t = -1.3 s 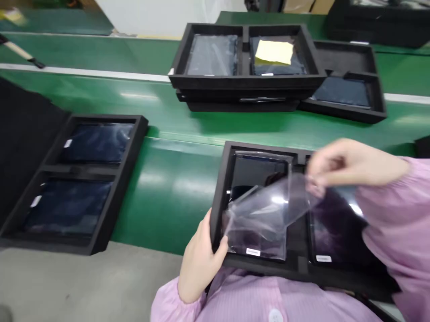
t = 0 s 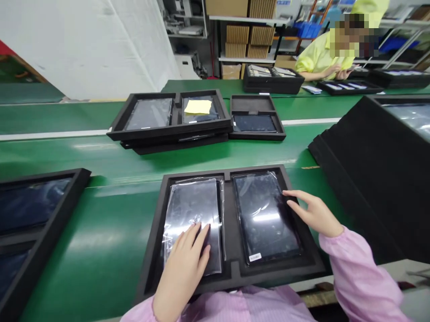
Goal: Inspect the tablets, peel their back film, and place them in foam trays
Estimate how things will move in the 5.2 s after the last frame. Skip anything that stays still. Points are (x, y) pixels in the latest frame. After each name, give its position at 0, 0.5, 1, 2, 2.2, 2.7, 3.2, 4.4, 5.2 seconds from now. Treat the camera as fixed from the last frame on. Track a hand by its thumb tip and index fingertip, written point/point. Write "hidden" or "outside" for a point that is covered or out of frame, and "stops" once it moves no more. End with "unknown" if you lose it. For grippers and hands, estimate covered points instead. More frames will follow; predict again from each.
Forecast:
black tablet: (265, 216) (265, 216) (265, 216) (265, 216) (265, 216) (265, 216) (265, 216) (209, 235) (202, 231)
clear plastic film: (265, 216) (265, 216) (265, 216) (298, 257) (288, 235) (263, 217) (267, 212) (204, 242) (200, 235)
left hand: (206, 245)/(212, 227) (245, 260)/(257, 243) (244, 259)/(257, 247) (258, 266)/(261, 266) (257, 264)/(261, 265) (256, 262)/(261, 264) (245, 242)/(236, 222) (177, 260)/(183, 224) (186, 225)/(168, 210)
right hand: (288, 200)/(281, 194) (303, 210)/(294, 204) (270, 177)/(269, 173) (383, 298)/(406, 314) (343, 216)/(352, 236) (263, 177)/(262, 173) (287, 214)/(279, 199) unknown

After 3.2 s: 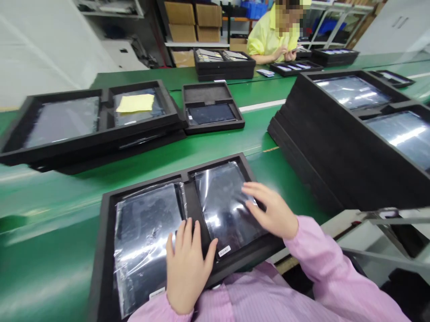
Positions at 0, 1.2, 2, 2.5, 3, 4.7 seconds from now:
black tablet: (149, 243) (149, 243) (149, 243) (145, 263) (148, 258) (106, 277)
black tablet: (227, 206) (169, 246) (167, 243) (156, 248) (167, 239) (145, 236)
clear plastic film: (226, 206) (160, 257) (161, 249) (148, 257) (155, 254) hidden
left hand: (213, 240)/(202, 223) (126, 291)/(136, 245) (140, 246)/(117, 234) (126, 253)/(134, 244) (114, 292)/(109, 243) outside/(86, 201)

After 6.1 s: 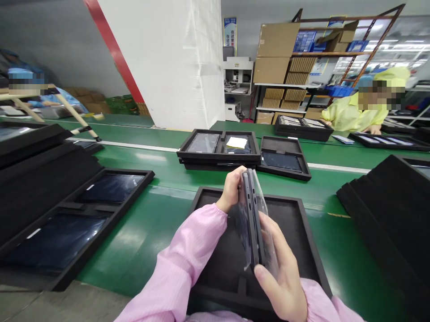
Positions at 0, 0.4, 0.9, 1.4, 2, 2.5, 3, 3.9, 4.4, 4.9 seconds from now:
black tablet: (247, 221) (250, 230) (255, 237) (244, 232) (233, 211) (235, 210) (235, 210) (240, 222) (244, 217) (249, 223)
black tablet: (256, 219) (258, 229) (262, 237) (254, 231) (240, 209) (241, 208) (242, 209) (248, 221) (256, 216) (256, 220)
left hand: (237, 170)/(241, 183) (240, 176)/(247, 187) (246, 181)/(253, 192) (220, 169)/(233, 182) (220, 159)/(230, 168) (222, 159)/(234, 168) (224, 159)/(235, 168) (232, 164)/(242, 171) unknown
right hand: (261, 263)/(261, 218) (266, 249)/(260, 217) (255, 252)/(260, 215) (248, 270)/(255, 224) (246, 239)/(242, 211) (252, 231)/(242, 213) (246, 238)/(244, 212) (244, 246)/(243, 213) (245, 254)/(244, 214) (246, 261)/(255, 216)

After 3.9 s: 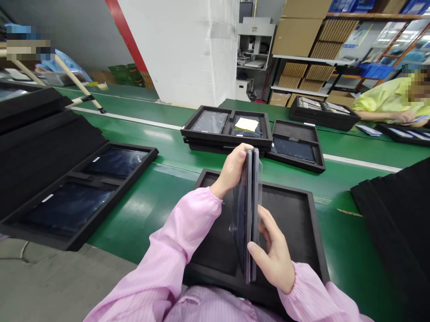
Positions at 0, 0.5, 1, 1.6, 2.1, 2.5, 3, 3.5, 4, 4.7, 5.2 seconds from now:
black tablet: (246, 215) (249, 208) (256, 218) (273, 193) (277, 193) (277, 193) (274, 189) (277, 186) (279, 192) (283, 194) (287, 196)
black tablet: (255, 215) (263, 209) (265, 216) (291, 194) (298, 194) (301, 196) (298, 194) (297, 189) (303, 197) (306, 200) (311, 202)
right hand: (247, 238)/(249, 204) (247, 246)/(250, 206) (248, 256)/(265, 212) (287, 229)/(282, 204) (316, 210)/(295, 196) (311, 206)/(293, 196) (305, 202)/(284, 195) (306, 202)/(284, 191) (309, 206)/(287, 203) (315, 222)/(294, 199) (322, 227)/(300, 204)

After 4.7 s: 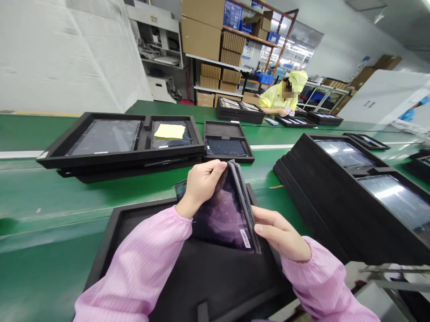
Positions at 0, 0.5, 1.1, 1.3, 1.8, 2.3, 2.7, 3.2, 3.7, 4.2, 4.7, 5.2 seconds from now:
black tablet: (220, 209) (225, 208) (224, 211) (224, 216) (224, 212) (218, 223) (217, 226) (215, 237) (216, 235) (215, 237) (214, 244) (204, 250)
black tablet: (242, 206) (246, 206) (246, 209) (245, 214) (247, 212) (239, 223) (238, 225) (236, 236) (235, 234) (235, 236) (241, 240) (214, 243)
left hand: (226, 158)/(212, 180) (233, 161)/(219, 181) (231, 163)/(218, 183) (230, 165)/(218, 185) (230, 164)/(218, 183) (218, 168)/(211, 186) (219, 170)/(214, 188) (217, 175)/(216, 191) stops
right hand: (253, 227)/(232, 210) (259, 227)/(238, 212) (258, 233)/(237, 214) (254, 241)/(234, 219) (253, 219)/(234, 205) (262, 215)/(244, 199) (253, 231)/(237, 202) (236, 239)/(225, 204) (240, 255)/(225, 202) (241, 250)/(226, 205) (226, 288)/(231, 236) (212, 313)/(213, 248)

